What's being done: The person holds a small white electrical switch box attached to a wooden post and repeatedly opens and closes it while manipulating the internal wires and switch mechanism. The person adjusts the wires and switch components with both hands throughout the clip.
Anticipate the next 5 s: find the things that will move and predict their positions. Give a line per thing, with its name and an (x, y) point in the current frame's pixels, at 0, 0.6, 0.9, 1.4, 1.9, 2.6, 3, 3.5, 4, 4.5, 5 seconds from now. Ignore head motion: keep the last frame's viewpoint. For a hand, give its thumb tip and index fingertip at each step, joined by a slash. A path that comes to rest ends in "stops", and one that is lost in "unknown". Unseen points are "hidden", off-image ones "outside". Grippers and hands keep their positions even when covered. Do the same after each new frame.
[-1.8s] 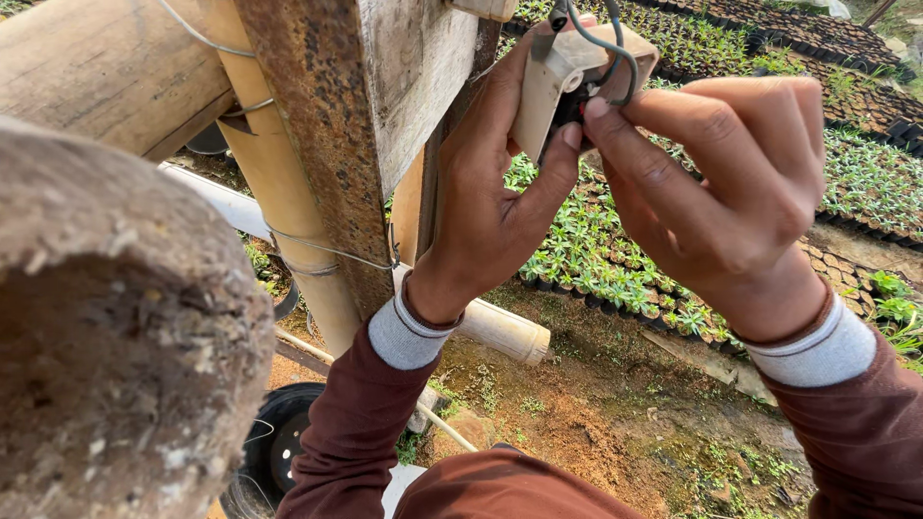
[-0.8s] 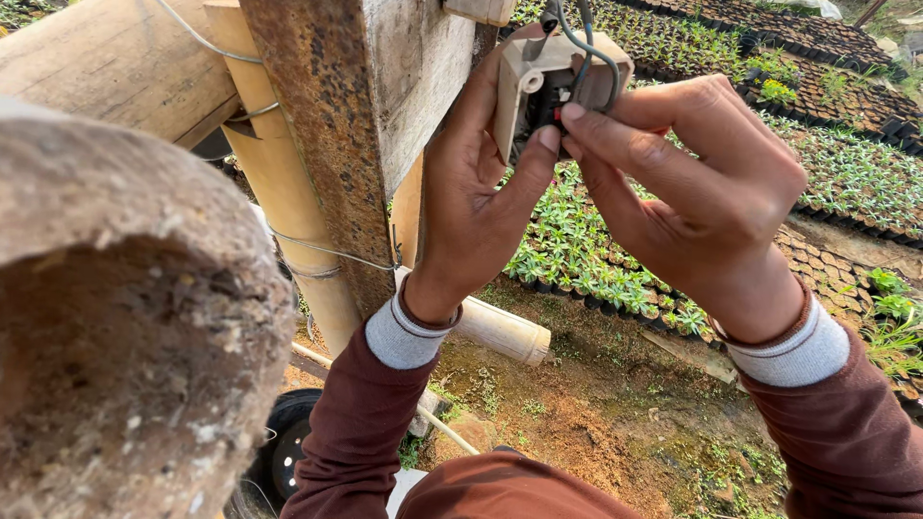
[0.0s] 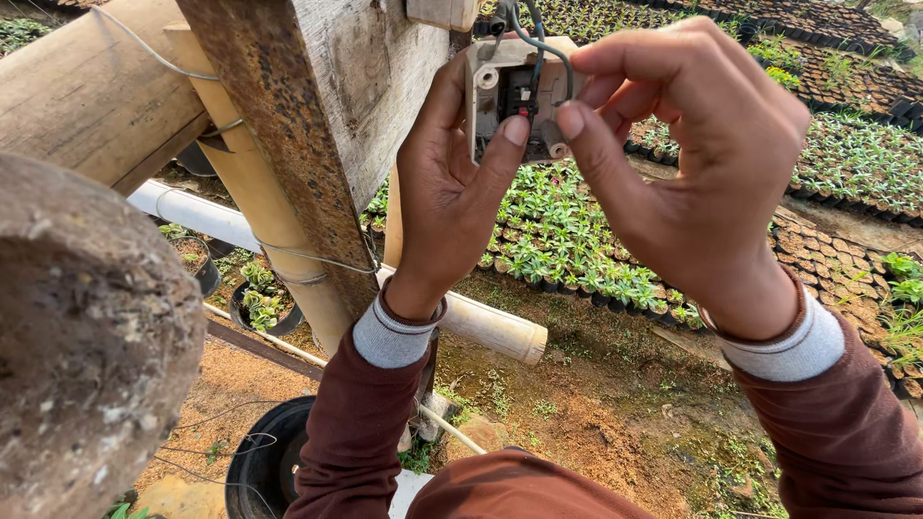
off-white electrical switch box: (522, 97) (531, 95) (530, 97) (527, 120) (568, 99) (659, 35) (681, 36) (675, 5) (649, 13) (644, 7) (607, 19)
gray wire with taped splice: (548, 48) (541, 60) (551, 48) (571, 30) (572, 43) (617, 0) outside outside outside outside outside
left hand: (518, 126)/(495, 57) (529, 121)/(512, 60) (524, 123)/(510, 60) (508, 116)/(551, 99) (537, 122)/(535, 77) (626, 51)/outside (697, 47)/outside outside outside outside outside
right hand: (582, 105)/(597, 80) (564, 100)/(589, 95) (595, 95)/(604, 92) (634, 64)/(646, 82) (610, 149)/(643, 31) (652, 101)/outside (667, 93)/outside (681, 64)/outside (639, 63)/outside (637, 53)/outside (617, 65)/(599, 8)

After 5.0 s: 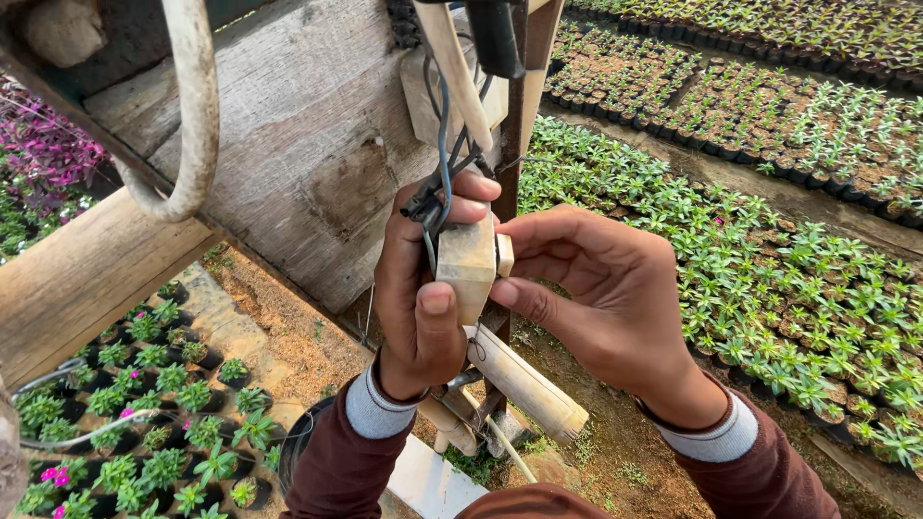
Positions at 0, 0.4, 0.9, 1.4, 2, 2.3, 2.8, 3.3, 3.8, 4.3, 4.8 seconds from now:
off-white electrical switch box: (470, 262) (462, 259) (515, 250) (512, 234) (490, 227) (482, 242) (477, 269) (427, 263) (404, 279) (422, 278) (445, 255)
gray wire with taped splice: (428, 231) (420, 229) (435, 235) (442, 236) (441, 237) (427, 238) (409, 241) (405, 248) (394, 249) (391, 262) (408, 253)
left hand: (433, 287)/(470, 211) (420, 284)/(463, 211) (538, 312)/(474, 184) (519, 265)/(467, 194) (493, 266)/(447, 194) (484, 281)/(421, 199) (487, 312)/(412, 220) (433, 291)/(375, 236) (423, 292)/(352, 243) (430, 290)/(368, 258) (436, 266)/(389, 244)
right hand: (504, 291)/(499, 231) (495, 288)/(492, 230) (557, 247)/(536, 185) (533, 263)/(533, 183) (477, 250)/(489, 175) (507, 245)/(492, 216) (497, 271)/(487, 231) (431, 295)/(432, 251) (398, 315)/(384, 265) (402, 286)/(418, 274) (430, 261)/(449, 279)

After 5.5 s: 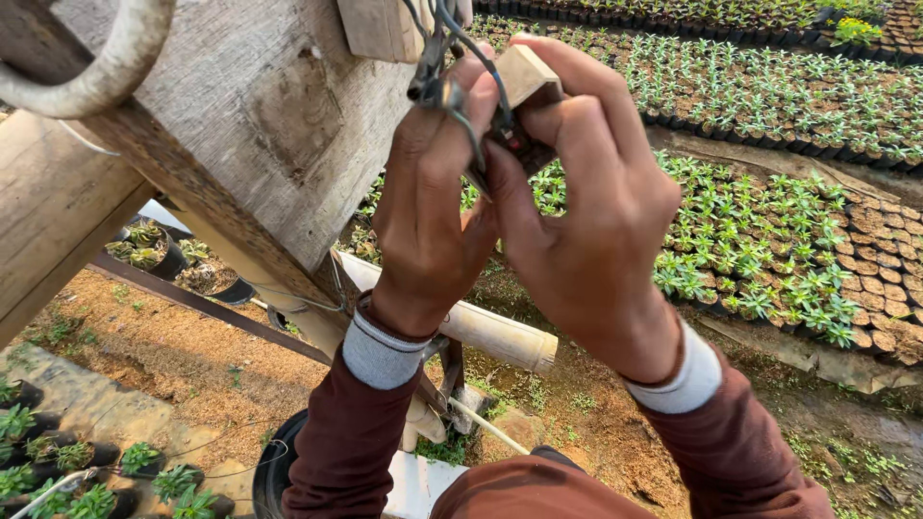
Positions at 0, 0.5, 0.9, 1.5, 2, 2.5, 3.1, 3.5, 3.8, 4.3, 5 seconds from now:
off-white electrical switch box: (516, 108) (523, 110) (518, 110) (516, 128) (499, 144) (482, 166) (492, 153) (509, 125) (517, 122) (511, 128) (497, 130)
gray wire with taped splice: (467, 127) (474, 121) (466, 121) (463, 134) (457, 129) (441, 124) (442, 124) (467, 100) (456, 100) (448, 100) (447, 114)
left hand: (513, 142)/(473, 86) (503, 136)/(484, 82) (511, 134)/(479, 84) (503, 147)/(477, 94) (503, 171)/(450, 109) (522, 194)/(435, 125) (492, 213)/(432, 108) (515, 150)/(450, 74) (495, 160)/(438, 81) (479, 174)/(412, 101) (476, 185)/(431, 132)
right hand: (495, 133)/(535, 129) (502, 134)/(543, 129) (499, 128)/(534, 131) (498, 152)/(538, 152) (477, 170)/(516, 149) (531, 202)/(535, 169) (552, 194)/(603, 128) (589, 174)/(627, 107) (574, 188)/(568, 120) (557, 198)/(559, 116) (566, 165)/(537, 102)

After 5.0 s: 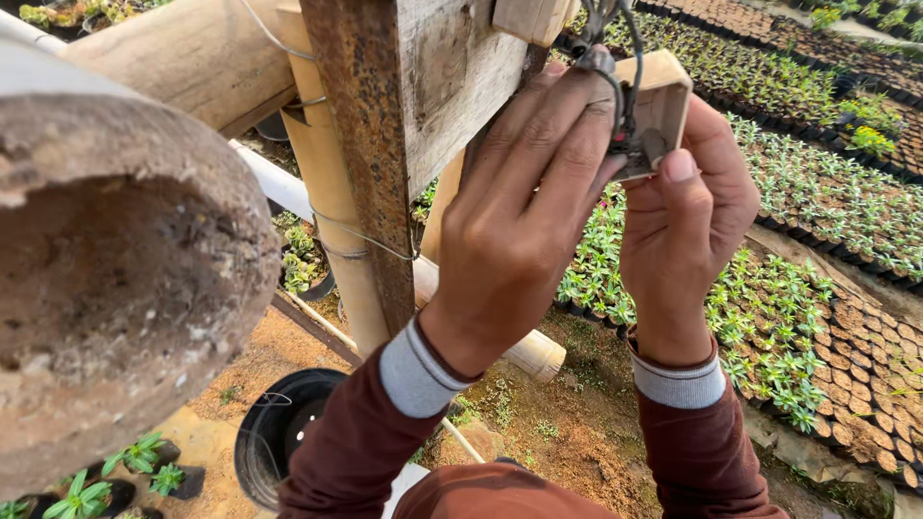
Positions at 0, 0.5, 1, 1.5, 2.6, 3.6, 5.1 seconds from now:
off-white electrical switch box: (637, 115) (655, 114) (644, 99) (638, 96) (661, 94) (610, 101) (623, 109)
gray wire with taped splice: (614, 87) (624, 87) (616, 89) (615, 91) (621, 66) (584, 76) (599, 109)
left hand: (610, 158)/(600, 98) (631, 151)/(622, 89) (617, 140)/(610, 82) (602, 137)/(602, 82) (681, 136)/(631, 40) (630, 147)/(582, 66) (610, 162)/(587, 113)
right hand: (683, 163)/(664, 103) (692, 165)/(698, 98) (649, 133)/(667, 75) (626, 137)/(649, 81) (762, 99)/(739, 17) (640, 136)/(637, 41) (646, 137)/(702, 93)

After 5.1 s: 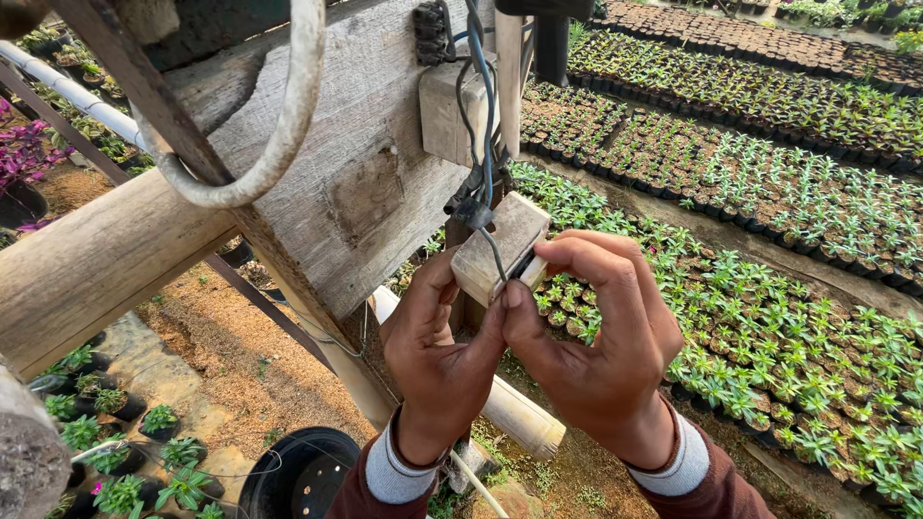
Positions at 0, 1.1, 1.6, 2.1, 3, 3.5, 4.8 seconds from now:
off-white electrical switch box: (500, 249) (495, 253) (489, 247) (506, 248) (513, 248) (513, 249) (539, 240)
gray wire with taped splice: (490, 242) (486, 249) (467, 251) (501, 243) (511, 238) (509, 235) (556, 215)
left hand: (505, 290)/(478, 246) (511, 303)/(479, 238) (494, 292)/(469, 232) (515, 308)/(477, 228) (521, 301)/(476, 229) (515, 299)/(488, 211) (550, 312)/(513, 225)
right hand: (517, 279)/(553, 247) (518, 289)/(556, 248) (499, 283)/(554, 238) (533, 280)/(562, 228) (535, 287)/(556, 235) (554, 285)/(564, 189) (514, 328)/(558, 212)

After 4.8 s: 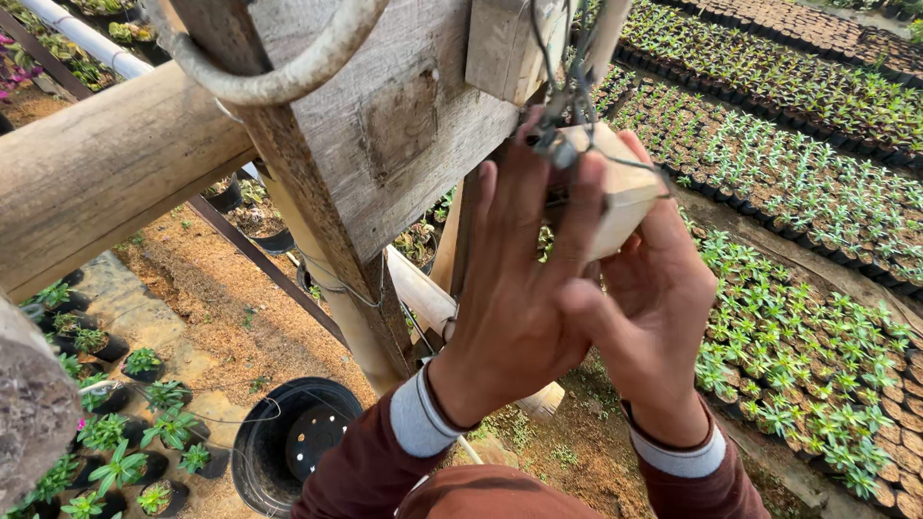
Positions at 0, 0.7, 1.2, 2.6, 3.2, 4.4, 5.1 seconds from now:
off-white electrical switch box: (606, 187) (545, 204) (530, 201) (556, 223) (561, 208) (501, 224) (489, 229)
gray wire with taped splice: (623, 161) (572, 153) (539, 169) (541, 183) (555, 181) (506, 206) (480, 214)
left hand: (596, 270)/(579, 168) (536, 261)/(481, 152) (513, 249)/(458, 168) (539, 281)/(480, 181) (541, 259)/(492, 176) (503, 244)/(470, 182) (488, 237)/(462, 199)
right hand: (581, 281)/(630, 157) (597, 248)/(574, 213) (611, 217)/(567, 197) (616, 260)/(581, 190) (605, 249)/(587, 192) (531, 254)/(539, 244) (487, 247)/(492, 230)

